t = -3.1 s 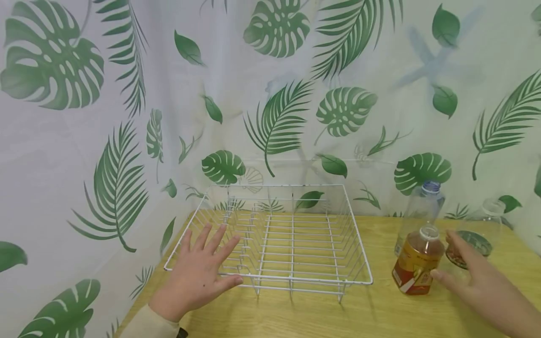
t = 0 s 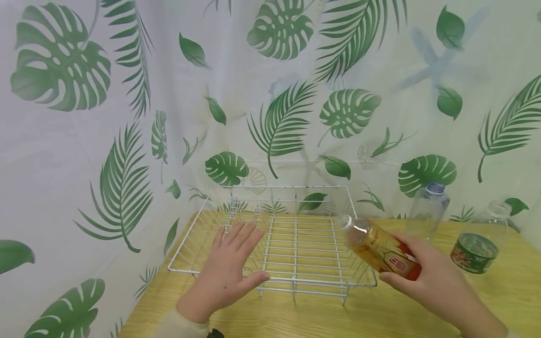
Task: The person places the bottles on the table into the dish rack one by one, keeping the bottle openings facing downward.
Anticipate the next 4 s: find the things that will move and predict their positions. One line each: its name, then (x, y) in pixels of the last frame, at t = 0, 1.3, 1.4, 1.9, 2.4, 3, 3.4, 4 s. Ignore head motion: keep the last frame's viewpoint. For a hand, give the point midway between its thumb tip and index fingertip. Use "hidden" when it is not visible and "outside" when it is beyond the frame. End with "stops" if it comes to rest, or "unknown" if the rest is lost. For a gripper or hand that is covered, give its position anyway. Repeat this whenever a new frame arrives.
plastic bottle with red and yellow label: (383, 251) (309, 280) (310, 281) (310, 284) (309, 284) (309, 262) (316, 260) (330, 277)
left hand: (277, 244) (316, 272) (315, 271) (314, 271) (314, 275) (307, 259) (316, 259) (331, 280)
right hand: (380, 245) (323, 270) (323, 272) (323, 276) (321, 277) (336, 249) (346, 238) (334, 251)

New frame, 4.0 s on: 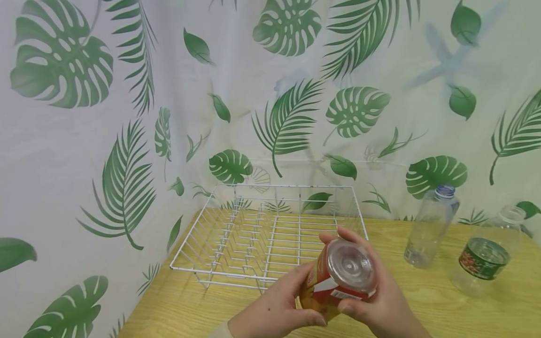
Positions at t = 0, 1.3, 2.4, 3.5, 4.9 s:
plastic bottle with red and yellow label: (335, 282) (351, 275) (368, 265) (327, 216) (267, 175)
left hand: (335, 283) (290, 235) (210, 223) (206, 230) (205, 232)
right hand: (340, 255) (355, 250) (373, 238) (338, 190) (276, 155)

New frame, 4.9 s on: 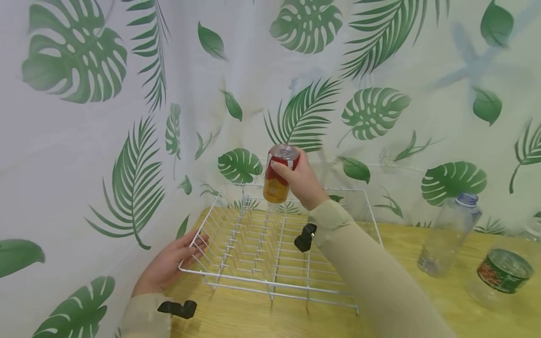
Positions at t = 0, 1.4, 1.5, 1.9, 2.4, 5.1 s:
plastic bottle with red and yellow label: (280, 177) (263, 194) stops
right hand: (288, 156) (275, 174) (275, 173) (293, 164) (319, 159) unknown

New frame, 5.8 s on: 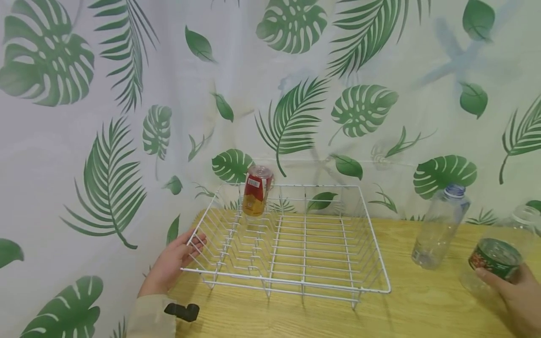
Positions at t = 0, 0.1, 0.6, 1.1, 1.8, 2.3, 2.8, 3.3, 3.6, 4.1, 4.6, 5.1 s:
clear plastic bottle with green label: (498, 255) (498, 255) (498, 260) (510, 257) (524, 237) (483, 231) (418, 247) (367, 277) (347, 293) (327, 313) stops
left hand: (209, 231) (209, 231) (210, 231) (210, 231) (203, 220) (210, 213) (241, 220) (275, 243) (301, 266) (330, 297) (327, 297) (326, 294)
right hand: (473, 250) (473, 252) (465, 256) (471, 256) (510, 225) (452, 230) (415, 249) (381, 274) (364, 286) (347, 301) stops

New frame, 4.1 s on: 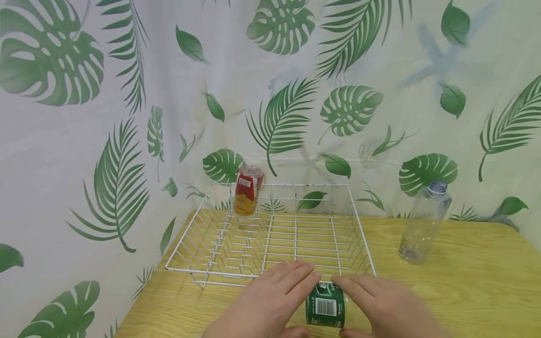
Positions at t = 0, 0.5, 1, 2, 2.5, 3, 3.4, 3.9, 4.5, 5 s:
clear plastic bottle with green label: (318, 303) (315, 303) (315, 302) (311, 281) (316, 280) (325, 296) (327, 300) (331, 298) (362, 277) (382, 263)
left hand: (321, 291) (318, 292) (317, 289) (314, 274) (318, 271) (329, 285) (329, 289) (330, 289) (306, 260) (269, 233)
right hand: (337, 294) (333, 294) (333, 293) (378, 249) (374, 237) (344, 258) (339, 269) (344, 266) (375, 249) (401, 236)

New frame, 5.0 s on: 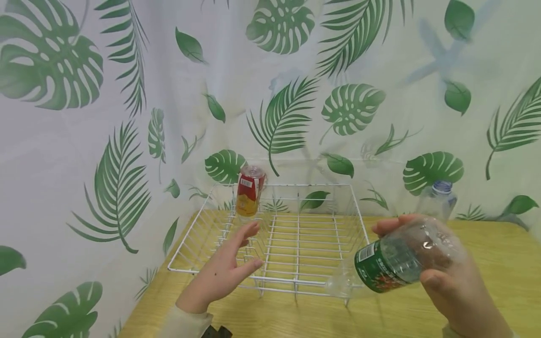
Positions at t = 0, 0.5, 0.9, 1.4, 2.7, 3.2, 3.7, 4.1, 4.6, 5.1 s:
clear plastic bottle with green label: (383, 265) (399, 259) (400, 255) (389, 249) (287, 195) (250, 194) (245, 208) stops
left hand: (270, 234) (214, 227) (200, 232) (199, 239) stops
right hand: (402, 237) (417, 229) (418, 225) (410, 217) (305, 164) (270, 164) (258, 179) (258, 187) (264, 186) (276, 176)

